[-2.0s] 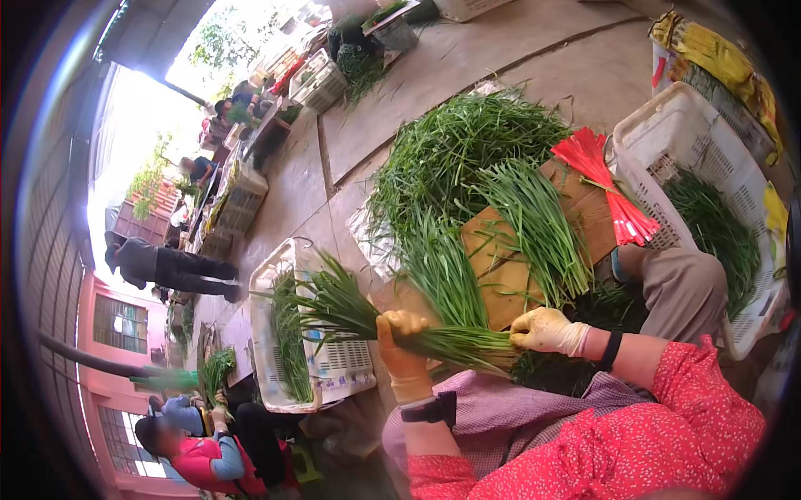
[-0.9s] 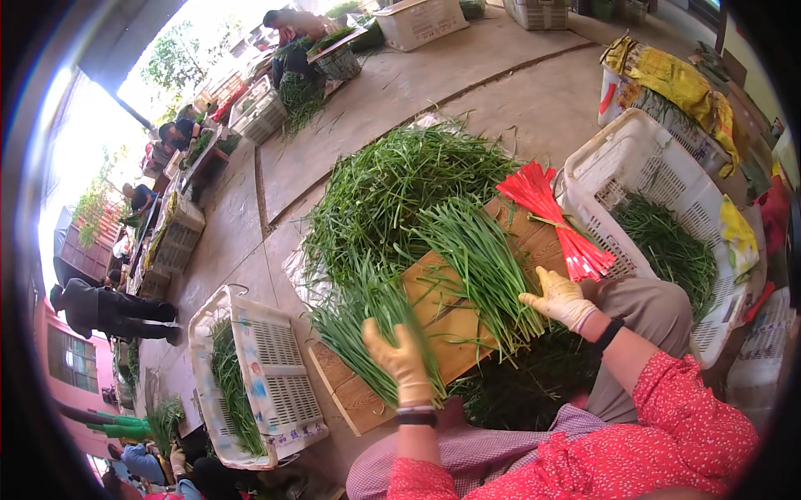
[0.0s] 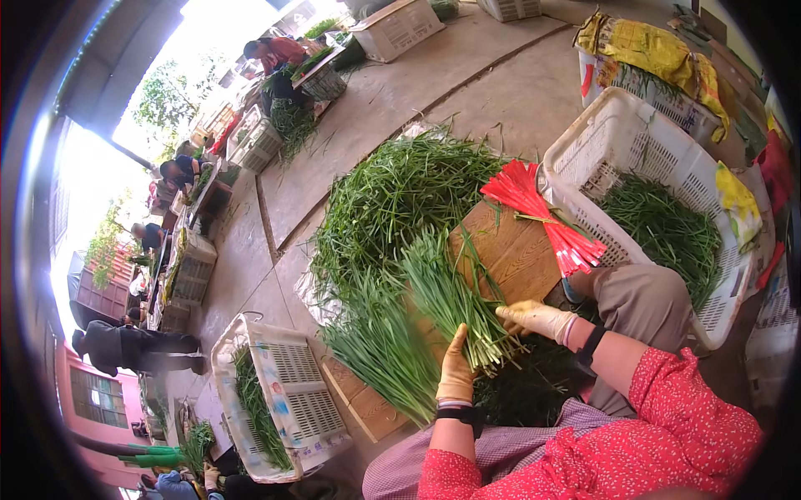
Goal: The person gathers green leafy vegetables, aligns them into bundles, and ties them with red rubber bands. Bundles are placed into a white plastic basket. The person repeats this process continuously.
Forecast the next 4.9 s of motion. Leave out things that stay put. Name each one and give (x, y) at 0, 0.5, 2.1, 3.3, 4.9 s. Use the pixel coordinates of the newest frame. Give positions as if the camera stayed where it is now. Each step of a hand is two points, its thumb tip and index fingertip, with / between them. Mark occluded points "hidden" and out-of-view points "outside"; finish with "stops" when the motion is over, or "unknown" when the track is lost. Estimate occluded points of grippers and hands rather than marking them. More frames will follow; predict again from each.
thick bunch of green chives: (456, 300) (455, 303) (418, 301) (377, 393) (393, 414)
left hand: (462, 326)/(478, 320) (470, 335)/(474, 331) (460, 352)/(450, 339) (370, 386)/(365, 371) (389, 411)/(379, 398)
right hand: (498, 312)/(501, 324) (496, 334)/(499, 327) (436, 354)/(417, 326) (459, 372)/(452, 341) (454, 381)/(446, 367)

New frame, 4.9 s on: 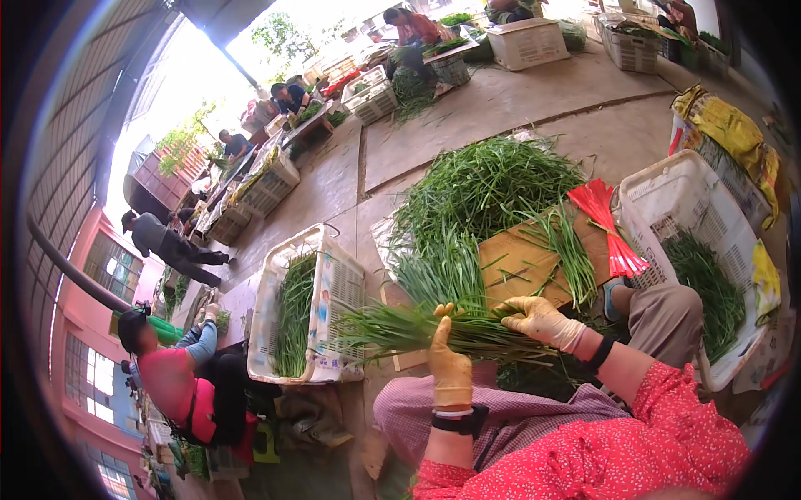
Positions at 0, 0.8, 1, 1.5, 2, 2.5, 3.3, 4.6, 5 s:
thick bunch of green chives: (441, 332) (417, 329) (437, 326) (441, 332) (423, 330) (438, 328) (423, 331) (421, 324) (438, 323)
left hand: (445, 321)/(441, 308) (389, 325)/(388, 318) (413, 319)/(410, 313) (431, 322)/(429, 313) (400, 322)/(405, 314) (419, 321)/(422, 311) (398, 325)/(406, 318) (386, 316)/(390, 312) (402, 316)/(406, 311)
right hand: (504, 320)/(501, 309) (541, 322)/(537, 308) (524, 314)/(527, 310) (516, 316)/(515, 323) (553, 331)/(560, 329) (520, 319)/(522, 315) (529, 328)/(523, 331) (546, 359)/(538, 353) (528, 307)/(527, 297)

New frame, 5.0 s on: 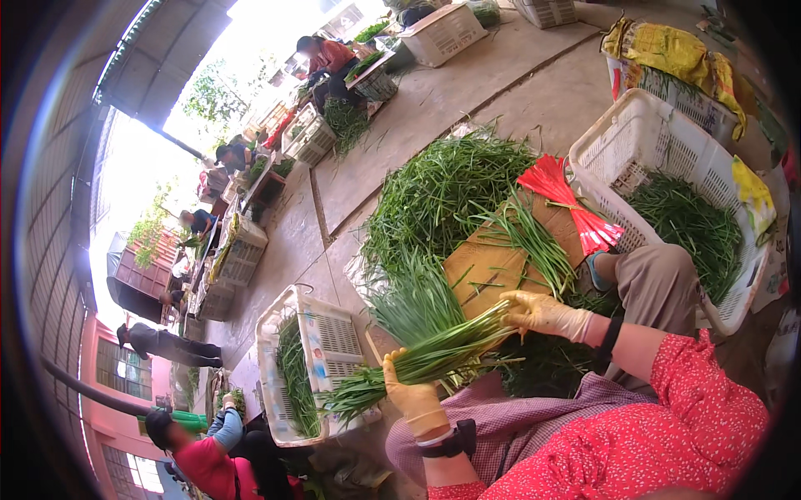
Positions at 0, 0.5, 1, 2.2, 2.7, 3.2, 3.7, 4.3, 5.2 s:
thick bunch of green chives: (419, 360) (409, 361) (425, 355) (407, 377) (405, 376) (403, 372) (400, 381) (405, 379) (418, 361)
left hand: (384, 362)/(386, 356) (371, 366)/(374, 361) (389, 357)/(392, 352) (396, 393)/(405, 386) (389, 396)/(405, 386) (385, 386)/(398, 374) (350, 394)/(362, 387) (358, 390)/(373, 386) (373, 364)/(383, 358)
right hand: (504, 319)/(503, 306) (536, 341)/(526, 343) (506, 326)/(497, 323) (499, 357)/(506, 351) (532, 344)/(539, 341) (495, 364)/(495, 355) (538, 356)/(541, 355) (516, 356)/(517, 350) (501, 370)/(497, 361)

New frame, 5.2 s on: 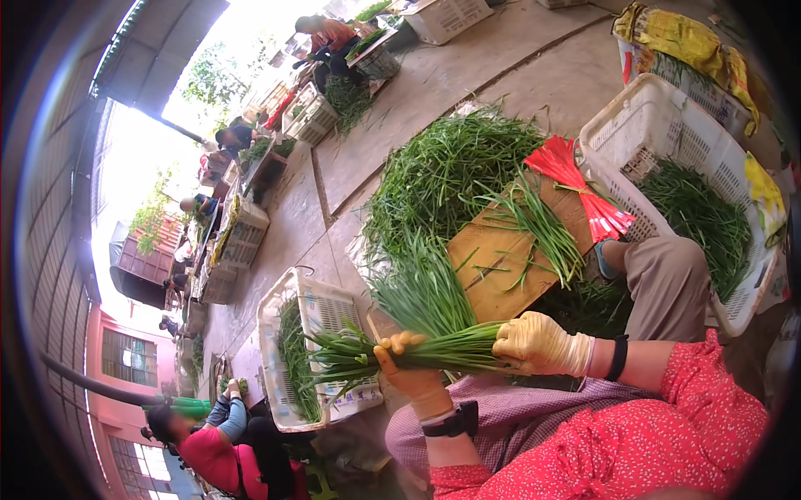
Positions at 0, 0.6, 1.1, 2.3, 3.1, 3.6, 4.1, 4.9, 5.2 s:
thick bunch of green chives: (419, 351) (403, 361) (407, 366) (427, 318) (419, 303) (430, 301) stops
left hand: (373, 354)/(383, 347) (344, 369)/(354, 368) (349, 376)/(365, 375) (437, 291)/(448, 291) (423, 314)/(391, 329) (459, 318)/(416, 321) (465, 317)/(418, 319) (465, 318)/(419, 317) (452, 316)/(410, 322)
right hand: (505, 362)/(501, 352) (522, 366)/(516, 352) (520, 327)/(515, 308) (500, 339)/(482, 337) (451, 353)/(450, 362) (481, 330)/(481, 327) (507, 368)/(507, 364) (505, 361)/(504, 356) (519, 282)/(517, 264)

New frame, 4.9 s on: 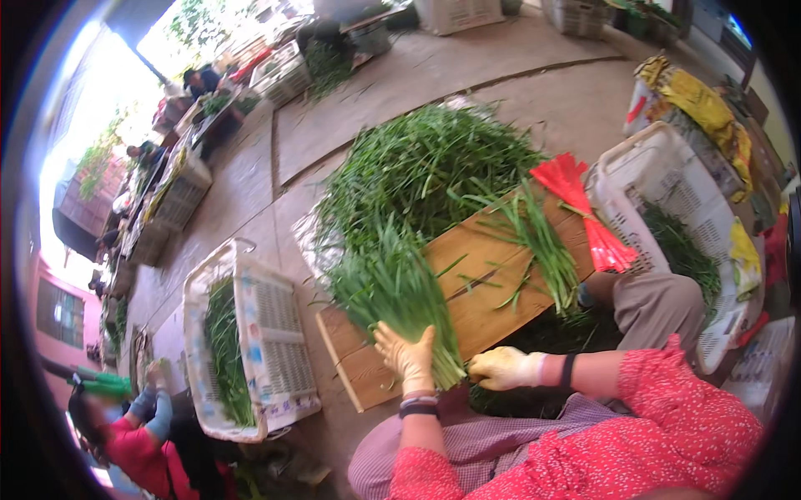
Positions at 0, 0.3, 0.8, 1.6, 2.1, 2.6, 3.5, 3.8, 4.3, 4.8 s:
small bunch of green chives: (544, 246) (544, 246) (535, 253) (480, 330) (491, 316) (540, 269) (446, 325) (428, 336) (474, 305) (518, 321)
left hand: (433, 330)/(378, 324) (418, 328)/(367, 329) (497, 316)/(473, 297) (490, 326)/(487, 323) (507, 323)/(502, 317) (544, 317)/(541, 302) (442, 305)/(449, 298) (406, 318)/(416, 311) (489, 309)/(484, 303) (531, 325)/(523, 316)
right hand: (480, 385)/(478, 379) (510, 301)/(511, 280) (543, 280)/(547, 271) (522, 320)/(536, 325) (510, 347)/(515, 345) (529, 315)/(519, 289) (510, 351)/(495, 345) (528, 349)/(526, 354) (527, 405)/(495, 381) (514, 420)/(460, 420)

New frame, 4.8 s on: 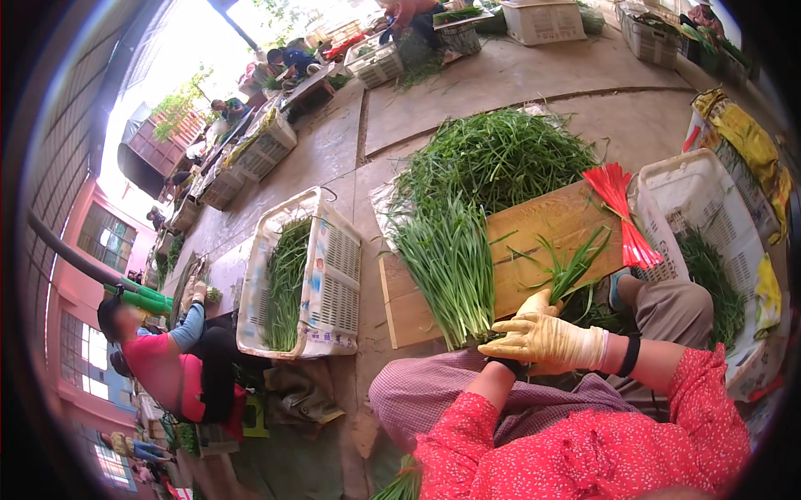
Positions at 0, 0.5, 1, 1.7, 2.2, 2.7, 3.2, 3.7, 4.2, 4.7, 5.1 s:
small bunch of green chives: (551, 294) (562, 310) (526, 272) (481, 290) (479, 290) (459, 291) (470, 298) (458, 304) (470, 307) (474, 305) (489, 280)
left hand: (561, 300)/(556, 293) (564, 319)/(559, 313) (534, 288)/(533, 285) (451, 275)/(460, 270) (446, 277)/(454, 270) (434, 278)/(437, 272) (433, 276)/(444, 272) (416, 279)/(423, 271) (424, 271)/(436, 275) (429, 265)/(448, 264) (484, 249)/(491, 252)
right hand: (527, 372)/(481, 348) (529, 370)/(487, 345) (542, 360)/(525, 334) (562, 304)/(554, 298) (555, 301)/(546, 304) (558, 317)/(549, 303) (534, 325)/(535, 320) (544, 320)/(535, 313) (523, 318)/(518, 316) (538, 306)/(525, 320) (527, 334)/(516, 312)

